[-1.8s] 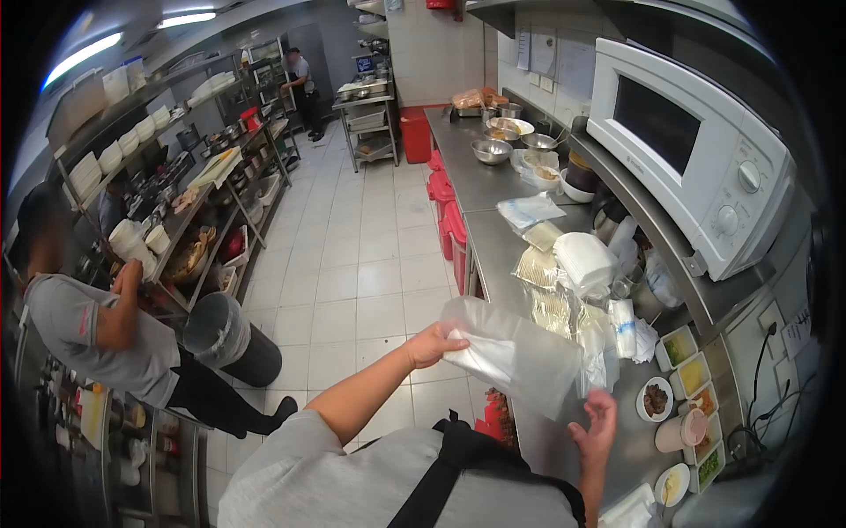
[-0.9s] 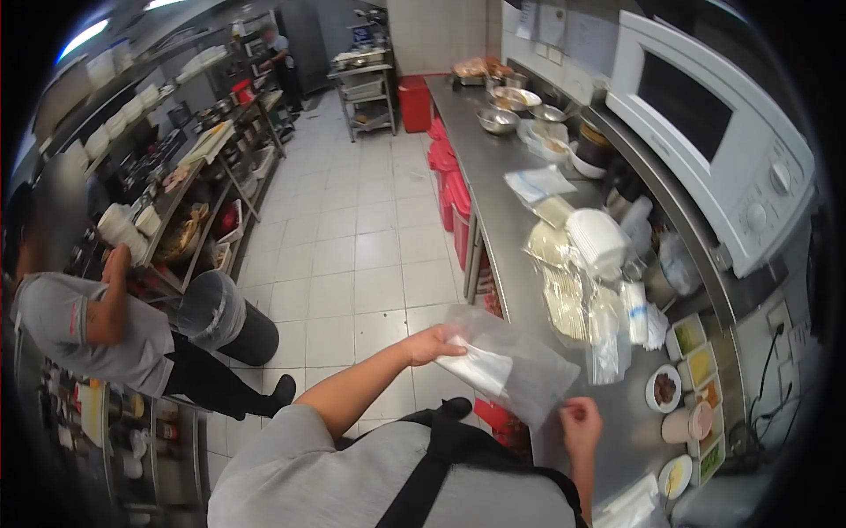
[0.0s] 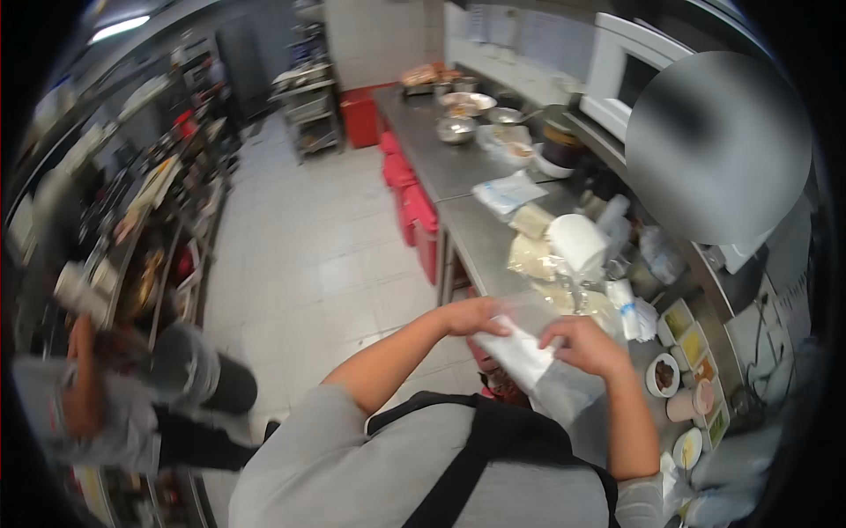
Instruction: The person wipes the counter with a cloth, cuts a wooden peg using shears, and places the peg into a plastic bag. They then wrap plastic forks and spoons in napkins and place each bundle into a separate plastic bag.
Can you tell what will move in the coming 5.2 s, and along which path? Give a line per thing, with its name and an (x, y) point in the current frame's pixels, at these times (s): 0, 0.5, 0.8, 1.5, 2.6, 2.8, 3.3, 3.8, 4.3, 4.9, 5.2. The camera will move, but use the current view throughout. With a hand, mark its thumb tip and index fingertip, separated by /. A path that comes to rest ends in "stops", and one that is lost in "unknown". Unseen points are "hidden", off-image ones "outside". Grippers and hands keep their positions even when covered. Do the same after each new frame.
clear plastic bag with napkin-wrapped cutlery: (531, 359) (599, 413) outside (660, 490) hidden hidden hidden hidden hidden hidden hidden
white paper napkin: hidden hidden hidden hidden (579, 237) (576, 234) (576, 234) (575, 236) (578, 234) (577, 235) (616, 242)
left hand: (506, 336)/(516, 324) (555, 275)/(558, 283) (544, 355)/(555, 357) (559, 393)/(570, 386) (497, 384)/(502, 376) (489, 375)/(493, 366) (455, 381)/(456, 369) (441, 393)/(444, 380) (444, 385)/(446, 374) (440, 385)/(443, 374) (422, 388)/(424, 375)
right hand: (558, 361)/(546, 345) (587, 445)/(610, 406) outside (673, 486)/(681, 480) (572, 250)/(580, 248) (571, 249)/(576, 248) (571, 249)/(577, 249) (573, 242)/(575, 243) (582, 244)/(583, 240) (581, 244)/(580, 239) (629, 261)/(626, 259)

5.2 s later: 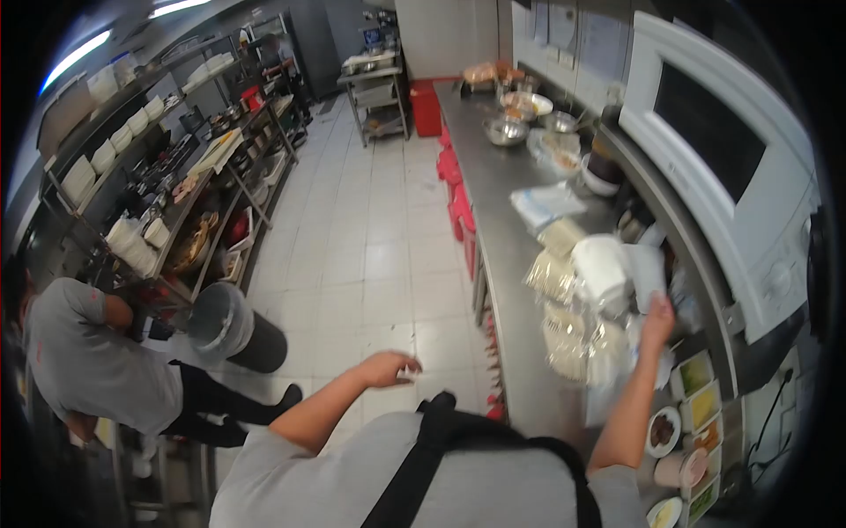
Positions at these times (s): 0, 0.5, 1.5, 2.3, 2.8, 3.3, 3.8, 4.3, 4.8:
white paper napkin: (645, 275) (663, 428) (591, 459) (591, 459) (591, 459) (591, 459) (591, 459) (591, 459) (598, 465)
cream plastic fork: hidden hidden hidden hidden hidden (618, 366) (623, 466) (620, 479) (595, 470)
clear plastic bag: (604, 394) (604, 394) (595, 396) (593, 388) (593, 388) (593, 388) (593, 388) (574, 419) (558, 402)
left hand: (410, 382)/(415, 370) (390, 410)/(392, 397) (463, 431)/(477, 416) (570, 366)/(578, 364) (581, 357)/(590, 357) (580, 360)/(585, 359) (604, 453)/(608, 454) (550, 429)/(569, 427) (561, 458)/(572, 459)
right hand: (653, 298)/(652, 295) (667, 455)/(673, 447) (609, 367)/(634, 361) (634, 400)/(634, 395) (606, 376)/(611, 376) (613, 384)/(616, 387) (613, 491)/(619, 489) (608, 499)/(613, 498) (584, 486)/(591, 485)

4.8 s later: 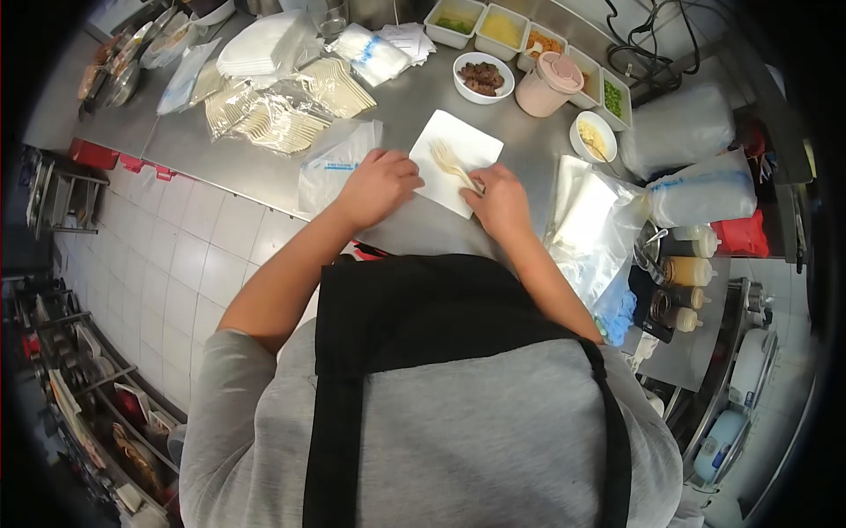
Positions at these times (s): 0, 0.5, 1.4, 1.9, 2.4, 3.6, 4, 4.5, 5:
white paper napkin: (455, 161) (451, 156) (456, 139) (450, 134) (465, 160) (444, 179) (489, 156) (493, 148) (498, 139)
cream plastic fork: (456, 168) (456, 138) hidden hidden hidden hidden hidden hidden hidden
cream plastic spoon: (459, 174) (456, 144) hidden hidden hidden hidden hidden hidden hidden
clear plastic bag: (337, 166) (337, 166) (337, 166) (337, 166) (337, 166) (390, 189) (430, 152) (446, 125) (510, 144)
left hand: (408, 197)/(417, 185) (421, 183)/(425, 179) (433, 144)/(441, 127) (440, 120)/(438, 106) (445, 145)/(444, 128) (415, 165)/(394, 163) (407, 141)/(424, 136) (479, 167)/(500, 136) (516, 233)/(559, 211)
right hand: (469, 190)/(474, 181) (460, 161)/(469, 144) (463, 163)/(468, 160) (466, 121)/(469, 118) (475, 159)/(461, 125) (433, 181)/(444, 174) (480, 146)/(487, 147) (504, 206)/(495, 181) (487, 168)/(495, 131)

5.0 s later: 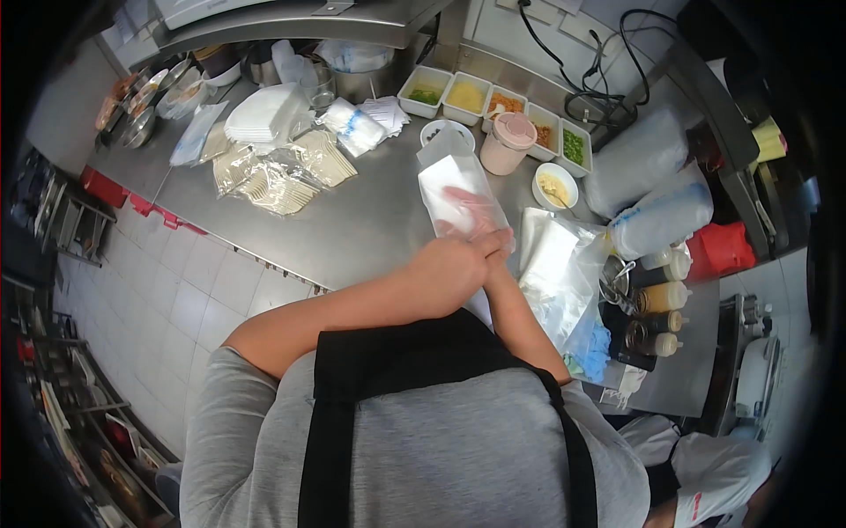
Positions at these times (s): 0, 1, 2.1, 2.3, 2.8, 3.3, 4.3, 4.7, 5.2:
white paper napkin: (452, 198) (393, 254) (420, 249) (455, 252) (537, 239) (532, 232) hidden hidden hidden
clear plastic bag: (460, 201) (426, 263) (463, 261) (493, 297) (545, 281) (543, 276) (561, 273) stops
white paper napkin: hidden hidden hidden hidden hidden hidden (254, 102) (253, 103) (308, 110)
cream plastic fork: hidden hidden hidden hidden hidden hidden (348, 153) (296, 156) (410, 191)
cream plastic spoon: hidden hidden hidden hidden hidden hidden hidden (289, 178) (385, 198)
left hand: (466, 276)/(503, 253) (414, 220)/(422, 217) (434, 221)/(441, 217) (476, 220)/(501, 205) (363, 219)/(377, 190) (274, 234)/(278, 211) (249, 130)/(255, 118) (246, 115)/(250, 107) (313, 155)/(320, 144)
right hand: (443, 223)/(449, 191) (415, 286)/(397, 272) (466, 293)/(481, 265) (523, 265)/(522, 249) (551, 247)/(575, 220) (541, 217)/(551, 201) (358, 165)/(353, 161) (305, 184)/(304, 181) (409, 210)/(414, 211)

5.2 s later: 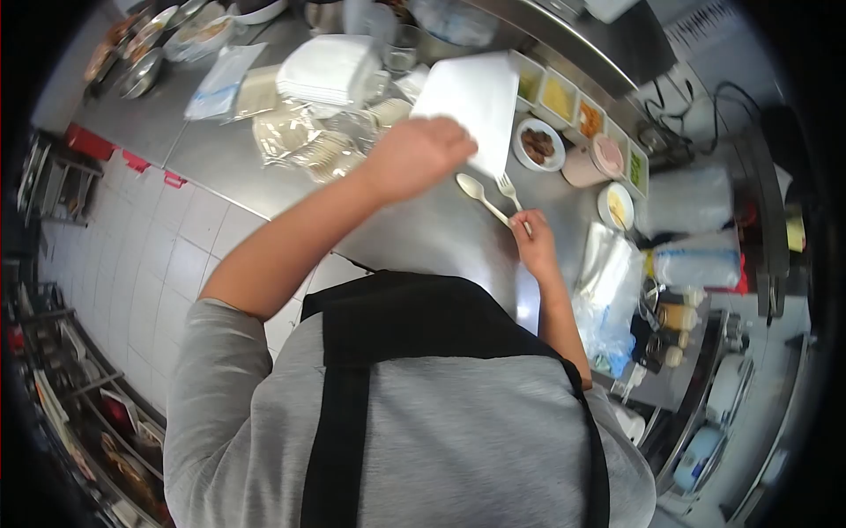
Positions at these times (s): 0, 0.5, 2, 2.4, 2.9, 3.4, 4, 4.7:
white paper napkin: (469, 108) (500, 236) (521, 227) (508, 195) (516, 175) (500, 189) stops
cream plastic fork: (513, 199) (533, 205) hidden hidden hidden hidden (469, 205) (469, 205)
cream plastic spoon: (484, 199) (521, 221) hidden hidden hidden hidden (469, 211) (469, 211)
pack of plastic bags with blue stripe: (438, 102) (438, 102) (438, 102) (438, 102) (439, 106) (479, 120) (490, 153) (444, 117)
left hand: (446, 156)/(459, 145) (438, 252)/(449, 242) (459, 200)/(470, 182) (455, 181)/(464, 164) (454, 117)/(467, 108) (453, 147)/(459, 122) (417, 139)/(405, 129) (421, 111)/(421, 92)
right hand: (510, 219)/(513, 220) (541, 233)/(544, 218) (484, 208)/(489, 204) (486, 190)/(493, 179) (495, 169)/(501, 162) (489, 131)/(493, 125) (517, 132)/(535, 105) (489, 167)/(496, 143)

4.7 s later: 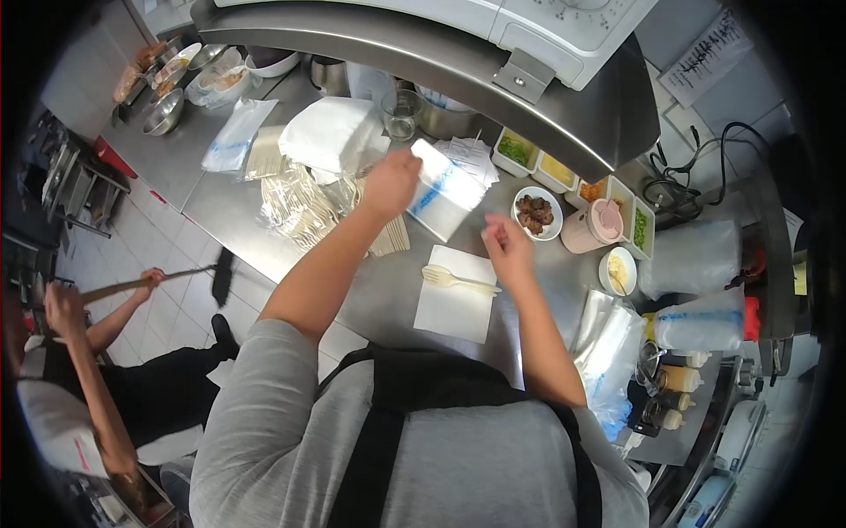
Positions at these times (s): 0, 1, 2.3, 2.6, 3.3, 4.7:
white paper napkin: (456, 294) (481, 300) (489, 308) (505, 291) (519, 321) (420, 260)
pack of plastic bags with blue stripe: (438, 190) (440, 196) (427, 208) (429, 205) stops
clear plastic bag: hidden hidden hidden hidden (396, 206) (369, 225)
left hand: (416, 183)/(415, 164) (449, 273)/(453, 256) (427, 206)/(420, 164) (426, 222)/(432, 203) (385, 211)/(364, 203) (343, 228)/(346, 226)
right hand: (480, 241)/(488, 216) (480, 280)/(481, 260) (503, 282)/(493, 274) (492, 292)/(498, 271) (499, 319)/(498, 299) (432, 250)/(424, 234)

